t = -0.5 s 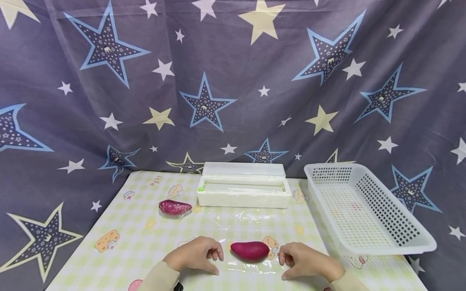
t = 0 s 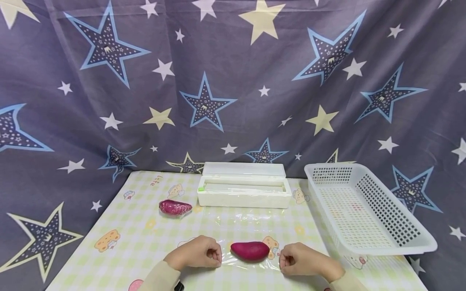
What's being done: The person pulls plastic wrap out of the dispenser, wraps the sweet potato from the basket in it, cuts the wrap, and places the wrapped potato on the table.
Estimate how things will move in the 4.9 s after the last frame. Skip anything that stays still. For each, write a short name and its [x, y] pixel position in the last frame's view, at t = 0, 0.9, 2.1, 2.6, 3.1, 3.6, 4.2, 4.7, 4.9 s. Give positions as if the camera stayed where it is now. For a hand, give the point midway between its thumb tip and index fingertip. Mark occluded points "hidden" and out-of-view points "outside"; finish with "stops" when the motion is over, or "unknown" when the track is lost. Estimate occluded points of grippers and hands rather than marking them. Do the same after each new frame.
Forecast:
purple sweet potato: [250, 251] [250, 251] [250, 248] [249, 243] [249, 237] [248, 234] stops
clear plastic wrap sheet: [248, 230] [249, 231] [249, 229] [249, 226] [248, 222] stops
left hand: [214, 262] [215, 257] [224, 243] [224, 238] [223, 231] [222, 230] [222, 220] [240, 230] [241, 232]
right hand: [277, 267] [277, 265] [270, 248] [267, 240] [266, 232] [265, 229] stops

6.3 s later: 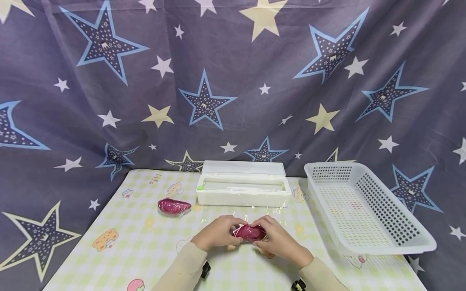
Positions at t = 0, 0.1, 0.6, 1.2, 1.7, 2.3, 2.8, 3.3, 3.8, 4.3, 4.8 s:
purple sweet potato: [249, 232] [249, 231] [249, 229] [249, 226] [247, 224] [247, 222] [247, 219] [246, 218] [247, 217] [246, 213] [246, 212]
clear plastic wrap sheet: [248, 218] [249, 218] [248, 217] [248, 215] [247, 214] [247, 212] stops
left hand: [239, 231] [239, 230] [237, 228] [233, 224] [238, 223] [241, 221] [240, 217] [240, 215] [238, 213] [235, 210] [234, 207]
right hand: [247, 233] [247, 233] [247, 228] [247, 224] [247, 223] [248, 221] [249, 216] [245, 218] [247, 215] [247, 211] [247, 209]

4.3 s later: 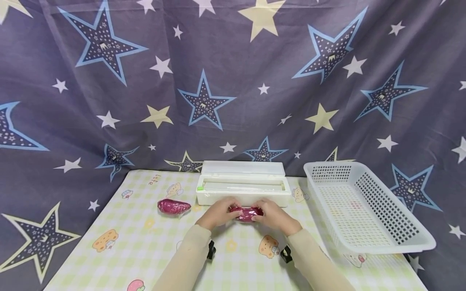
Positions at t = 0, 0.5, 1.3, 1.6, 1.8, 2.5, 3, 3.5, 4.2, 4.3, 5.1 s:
left hand: [235, 210] [234, 207] [233, 206] [234, 206] [234, 207] [232, 206] [227, 201] [208, 189] [200, 189] stops
right hand: [246, 211] [247, 209] [248, 208] [251, 205] [257, 198] [275, 188] stops

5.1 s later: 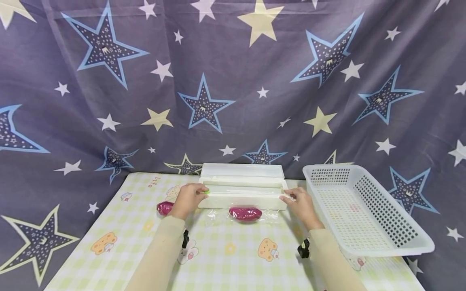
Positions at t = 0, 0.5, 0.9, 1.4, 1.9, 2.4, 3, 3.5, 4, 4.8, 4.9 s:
green slide cutter: [206, 192] [208, 192] [211, 193] [214, 192] [217, 192] [221, 192] [223, 192] [226, 192] [228, 193] [235, 193] [236, 193]
left hand: [203, 192] [204, 193] [206, 192] [208, 192] [212, 192] [215, 192] [218, 190] [222, 191] [224, 191] [231, 191] [232, 191]

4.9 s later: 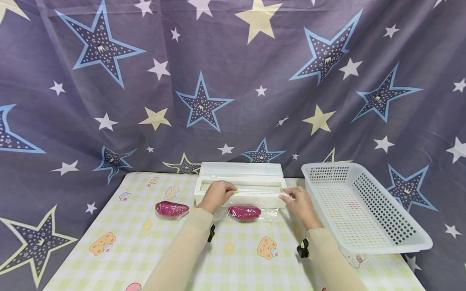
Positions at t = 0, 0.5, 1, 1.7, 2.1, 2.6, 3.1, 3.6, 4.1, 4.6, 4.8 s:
green slide cutter: [235, 192] [242, 192] [251, 192] [262, 193] [272, 192] [279, 193] [285, 193] stops
left hand: [231, 190] [238, 191] [247, 191] [257, 191] [266, 191] [272, 193] [276, 196] [272, 194] [247, 196] [235, 208] [234, 211]
right hand: [275, 193] [275, 193] [276, 193] [275, 193] [276, 193] [276, 193] [276, 192] [276, 192] [269, 197] [254, 207] [251, 208]

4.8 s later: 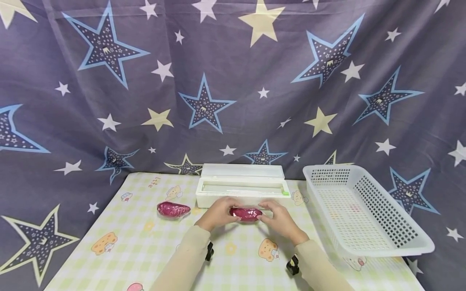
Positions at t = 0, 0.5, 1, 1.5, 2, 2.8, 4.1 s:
purple sweet potato: [246, 214] [247, 216] [247, 218] [246, 220] [246, 223] [247, 235] [251, 232]
clear plastic wrap sheet: [246, 212] [247, 214] [247, 215] [247, 218] [247, 220] [247, 231] [249, 229]
left hand: [235, 212] [234, 216] [235, 218] [235, 220] [236, 222] [235, 232] [230, 228]
right hand: [252, 209] [249, 213] [250, 216] [251, 217] [251, 220] [252, 232] [247, 228]

